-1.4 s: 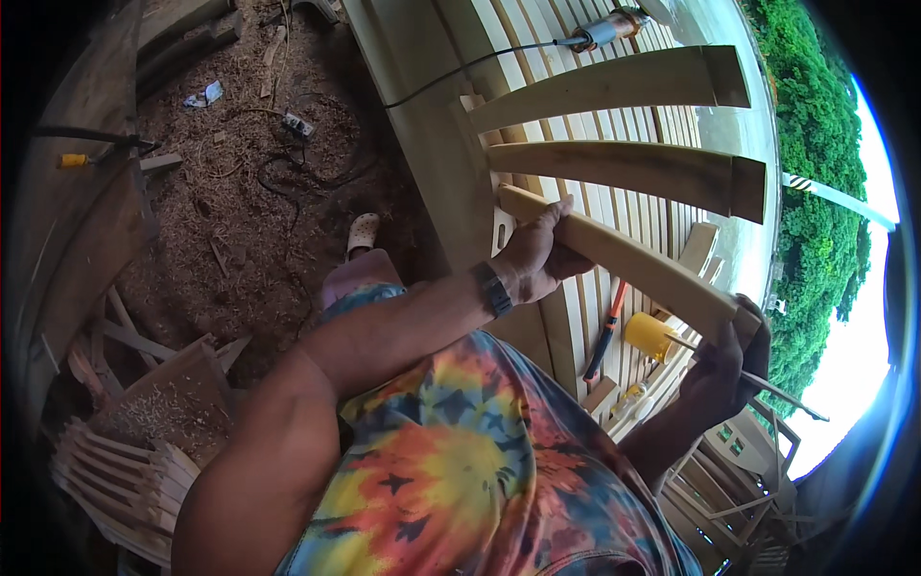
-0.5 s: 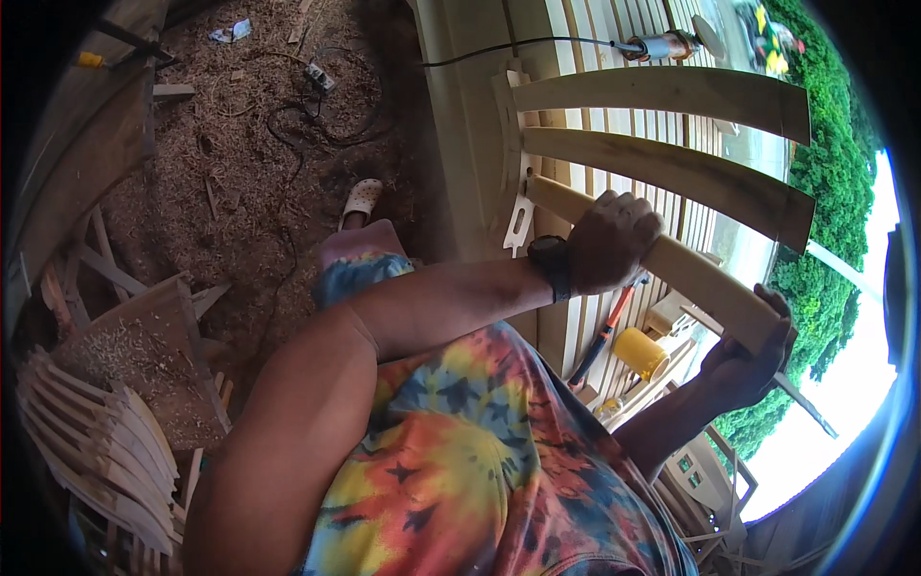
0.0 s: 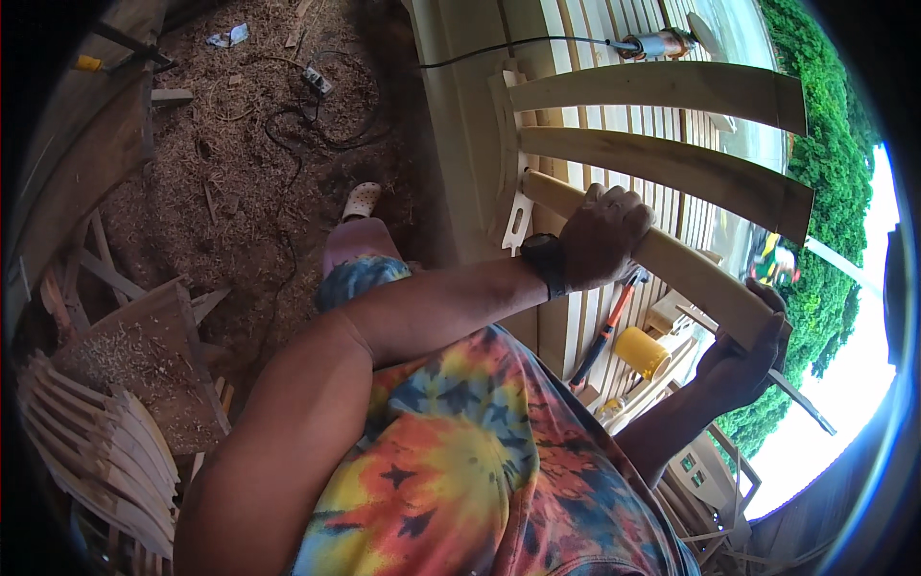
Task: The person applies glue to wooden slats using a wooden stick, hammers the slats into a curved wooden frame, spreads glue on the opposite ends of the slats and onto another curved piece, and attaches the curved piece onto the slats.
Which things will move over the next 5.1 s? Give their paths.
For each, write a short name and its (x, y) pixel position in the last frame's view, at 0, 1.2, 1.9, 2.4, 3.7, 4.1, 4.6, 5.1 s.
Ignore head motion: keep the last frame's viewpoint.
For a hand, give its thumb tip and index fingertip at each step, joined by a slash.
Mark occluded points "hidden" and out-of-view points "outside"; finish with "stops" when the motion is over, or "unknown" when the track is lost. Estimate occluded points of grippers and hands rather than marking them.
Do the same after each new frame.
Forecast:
flat wooden glue stick: (783, 382) (686, 394) (658, 344) (643, 390) (657, 371) (663, 370) (667, 376) (622, 363)
curved wooden frame with slats: (511, 151) (542, 151) (577, 208) (611, 248) stops
curved wooden slat: (659, 252) (643, 178) (633, 210) (643, 211) stops
curved wooden slat: hidden (701, 400) (672, 350) (678, 369) (663, 322) (647, 342) (638, 327) (637, 323)
left hand: (638, 247)/(645, 215) (581, 177)/(572, 132) (547, 241)/(526, 198) (603, 312)/(604, 286) (663, 297)/(649, 298) (637, 315)/(614, 329) (629, 301)/(614, 306) (630, 303)/(613, 303)
right hand: (782, 317)/(762, 284) (668, 390)/(668, 387) (643, 345)/(638, 350) (648, 376)/(641, 372) (652, 378)/(673, 358) (652, 374)/(682, 361) (653, 394)/(669, 378) (627, 374)/(640, 348)

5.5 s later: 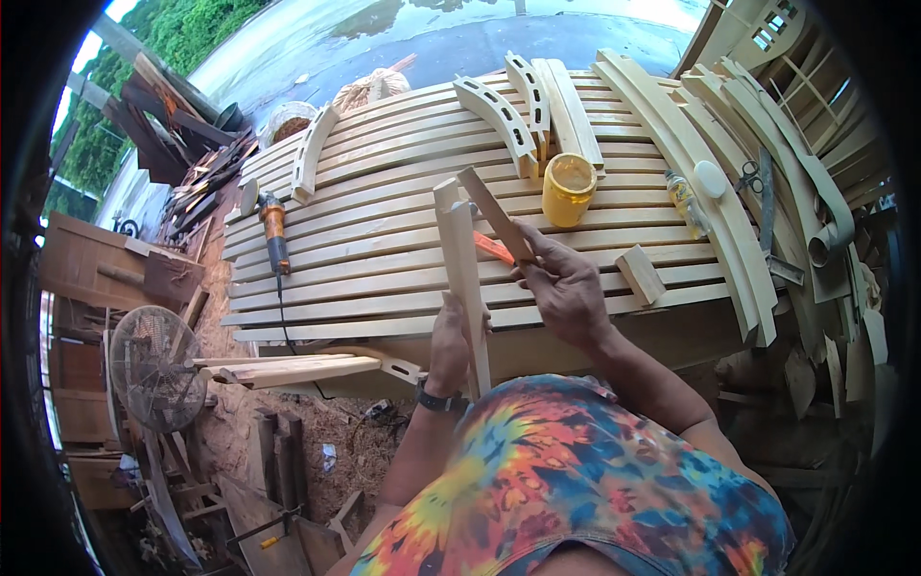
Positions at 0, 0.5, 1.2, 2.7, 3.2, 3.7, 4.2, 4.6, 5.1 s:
flat wooden glue stick: (507, 230) (534, 233) (641, 149) (584, 219) (573, 218) (577, 220) (593, 242) (588, 224) (584, 235)
curved wooden slat: (462, 281) (451, 280) (469, 266) (484, 258) (486, 260) (488, 260) (494, 264) stops
left hand: (444, 293)/(477, 286) (431, 296)/(465, 303) (454, 292)/(477, 280) (462, 289)/(484, 285) (468, 294)/(485, 276) (464, 291)/(489, 291) (469, 291)/(486, 283) (464, 294)/(488, 299) (475, 303)/(475, 280)
right hand: (529, 261)/(516, 216) (571, 253)/(546, 217) (592, 166)/(593, 170) (619, 227)/(597, 212) (611, 226)/(588, 214) (617, 227)/(594, 213) (630, 247)/(605, 236) (624, 236)/(603, 214) (617, 237)/(596, 216)

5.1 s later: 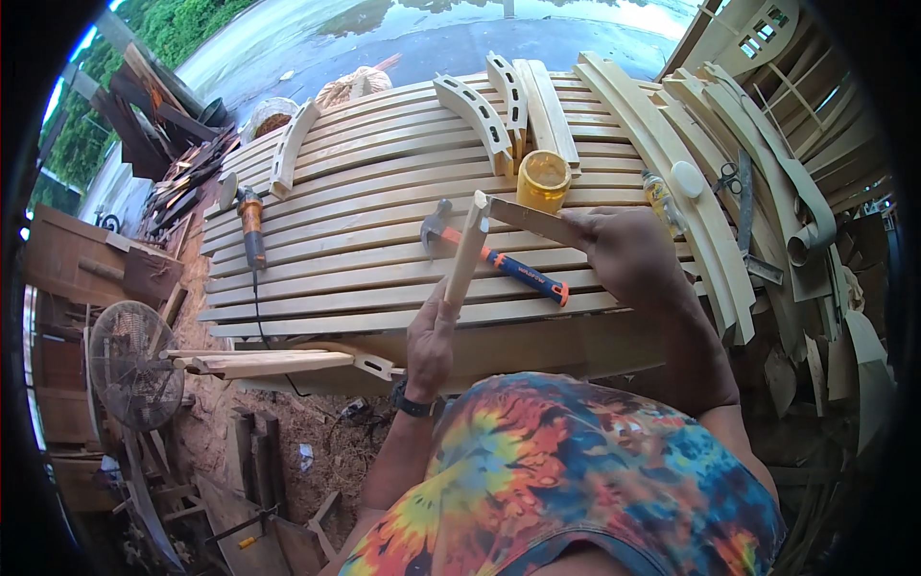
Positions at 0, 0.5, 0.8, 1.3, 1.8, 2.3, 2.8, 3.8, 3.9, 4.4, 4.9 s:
flat wooden glue stick: (554, 228) (582, 200) (605, 172) (564, 175) (596, 187) stops
orange and black claw hammer: (495, 258) (495, 258) (495, 258) (495, 258) (495, 258) (495, 258) (495, 258) (495, 258) (495, 258) (502, 235) (508, 231)
curved wooden slat: (465, 262) (449, 265) (448, 279) (440, 313) (492, 328) (462, 327) (431, 328) (344, 302) (348, 289) (330, 266) (347, 278)
left hand: (446, 297)/(448, 276) (432, 301)/(453, 296) (450, 315)/(462, 322) (467, 350)/(454, 338) (452, 330)/(465, 313) (395, 337)/(414, 322) (374, 341)/(396, 325) (218, 396)/(215, 387) (208, 404)/(193, 390) (309, 337)/(264, 341) (307, 343)/(276, 346)
right hand: (588, 230)/(568, 209) (614, 209)/(597, 189) (602, 174)/(600, 170) (569, 179)/(567, 168) (534, 374)/(507, 365) (448, 344)/(438, 313) (397, 352)/(393, 320) (346, 351)/(350, 320) (391, 317)/(395, 275) (527, 247)/(527, 229) (524, 251)/(530, 233)

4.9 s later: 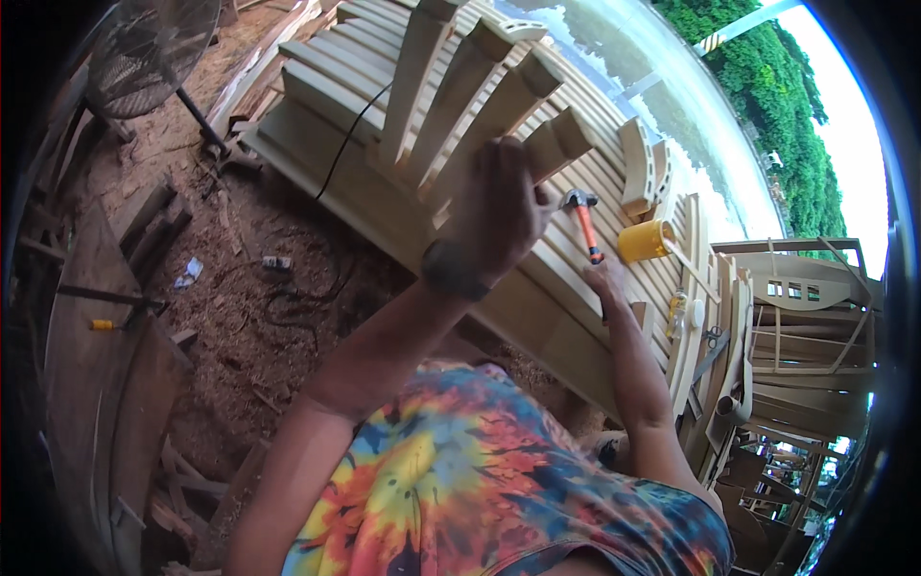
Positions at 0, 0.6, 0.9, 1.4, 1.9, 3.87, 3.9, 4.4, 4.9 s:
orange and black claw hammer: (590, 242) (717, 180) (703, 203) (726, 191) (730, 105) (711, 75) (716, 77) (657, 76) (658, 65)
curved wooden slat: (530, 161) (524, 161) (527, 172) (539, 167) (529, 180) (517, 187) stops
left hand: (532, 172)/(522, 144) (534, 193)/(516, 146) (542, 204)/(522, 145) (546, 200)/(522, 157) (539, 201)/(519, 161) (485, 97)/(457, 76) (486, 97)/(457, 76) (480, 98)/(452, 77) (480, 99)/(450, 82)
right hand: (587, 263)/(595, 257) (703, 220)/(714, 194) (702, 250)/(712, 239) (727, 236)/(735, 220) (703, 157)/(717, 145) (685, 103)/(690, 87) (681, 100)/(686, 86) (653, 102)/(655, 85) (652, 90)/(650, 69)

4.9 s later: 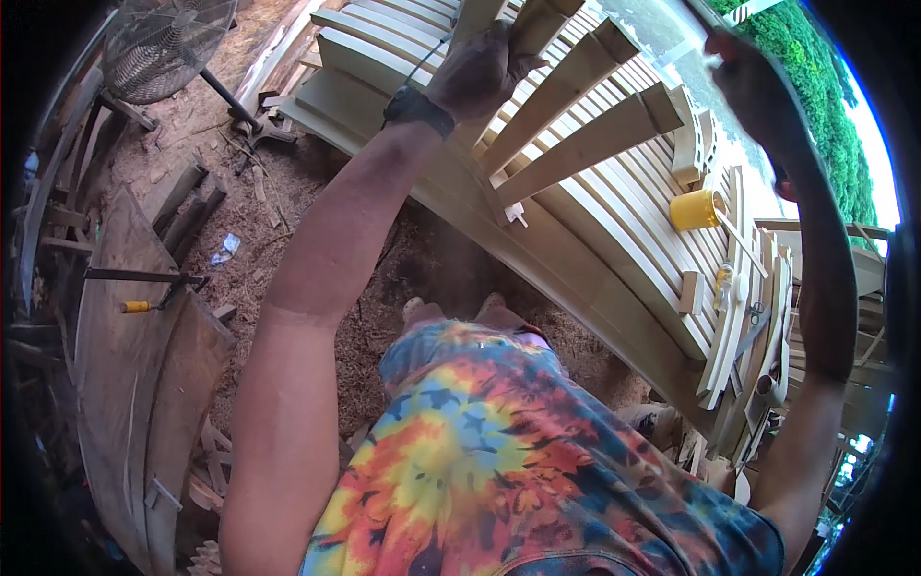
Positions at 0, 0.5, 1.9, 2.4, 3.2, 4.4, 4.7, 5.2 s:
flat wooden glue stick: (741, 243) (741, 243) (741, 243) (741, 243) (741, 243) (732, 232) (732, 225) (741, 249)
orange and black claw hammer: (715, 36) (743, 53) (721, 82) (688, 125) (649, 171) (641, 225) stops
left hand: (541, 60)/(507, 42) (538, 58)/(509, 39) outside (436, 10)/outside (401, 19)/(416, 15) (537, 264)/(524, 263) (453, 240)/(437, 240) (352, 138)/(332, 104)
right hand: (710, 60)/(706, 39) (711, 56)/(707, 34) (702, 108)/(711, 96) outside (628, 178)/(637, 179) (725, 247)/(721, 232) (729, 241)/(721, 234) (722, 268)/(719, 250)

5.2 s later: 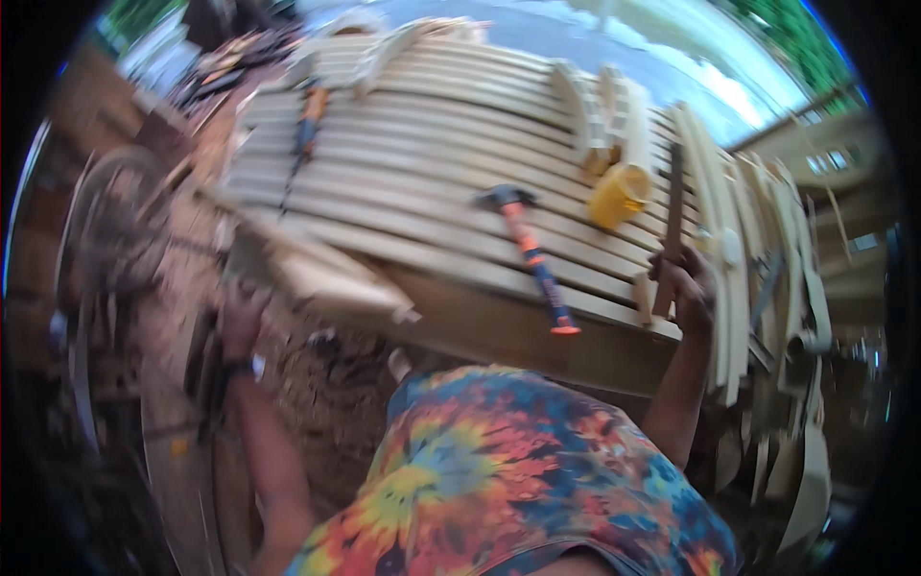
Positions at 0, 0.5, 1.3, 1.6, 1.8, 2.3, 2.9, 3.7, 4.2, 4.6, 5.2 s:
flat wooden glue stick: (672, 230) (482, 283) (423, 278) (425, 281) (427, 280) (439, 269) (430, 264) (446, 247) (512, 25) (544, 21) (552, 13)
curved wooden frame with slats: (353, 276) (353, 276) (361, 277) (364, 276) (361, 273) (360, 271) (372, 276) (376, 291) (418, 152) (451, 148) (458, 129)
curved wooden slat: (315, 244) (315, 244) (329, 222) (332, 227) (331, 227) (326, 219) (357, 218) (383, 202) (424, 37) (469, 29) (477, 18)
curved wooden slat: (334, 285) (334, 285) (345, 264) (351, 266) (350, 267) (369, 255) (383, 245) (414, 228) (450, 30) (501, 20) (510, 8)
left hand: (263, 296)/(241, 273) (289, 240)/(300, 208) (303, 224)/(320, 210) (310, 229)/(324, 217) (300, 236)/(317, 199) (276, 184)/(305, 154) (327, 202)/(343, 197) (332, 282)/(323, 262) (384, 187)/(359, 180) (421, 175)/(397, 173) (413, 117)/(402, 81)
right hand: (666, 259)/(657, 236) (430, 305)/(448, 243) (410, 263)/(413, 254) (409, 269)/(415, 255) (409, 267)/(414, 255) (421, 248)/(426, 241) (407, 258)/(412, 246) (425, 254)/(428, 238) (490, 18)/(487, 5) (514, 22)/(508, 7) (516, 9)/outside

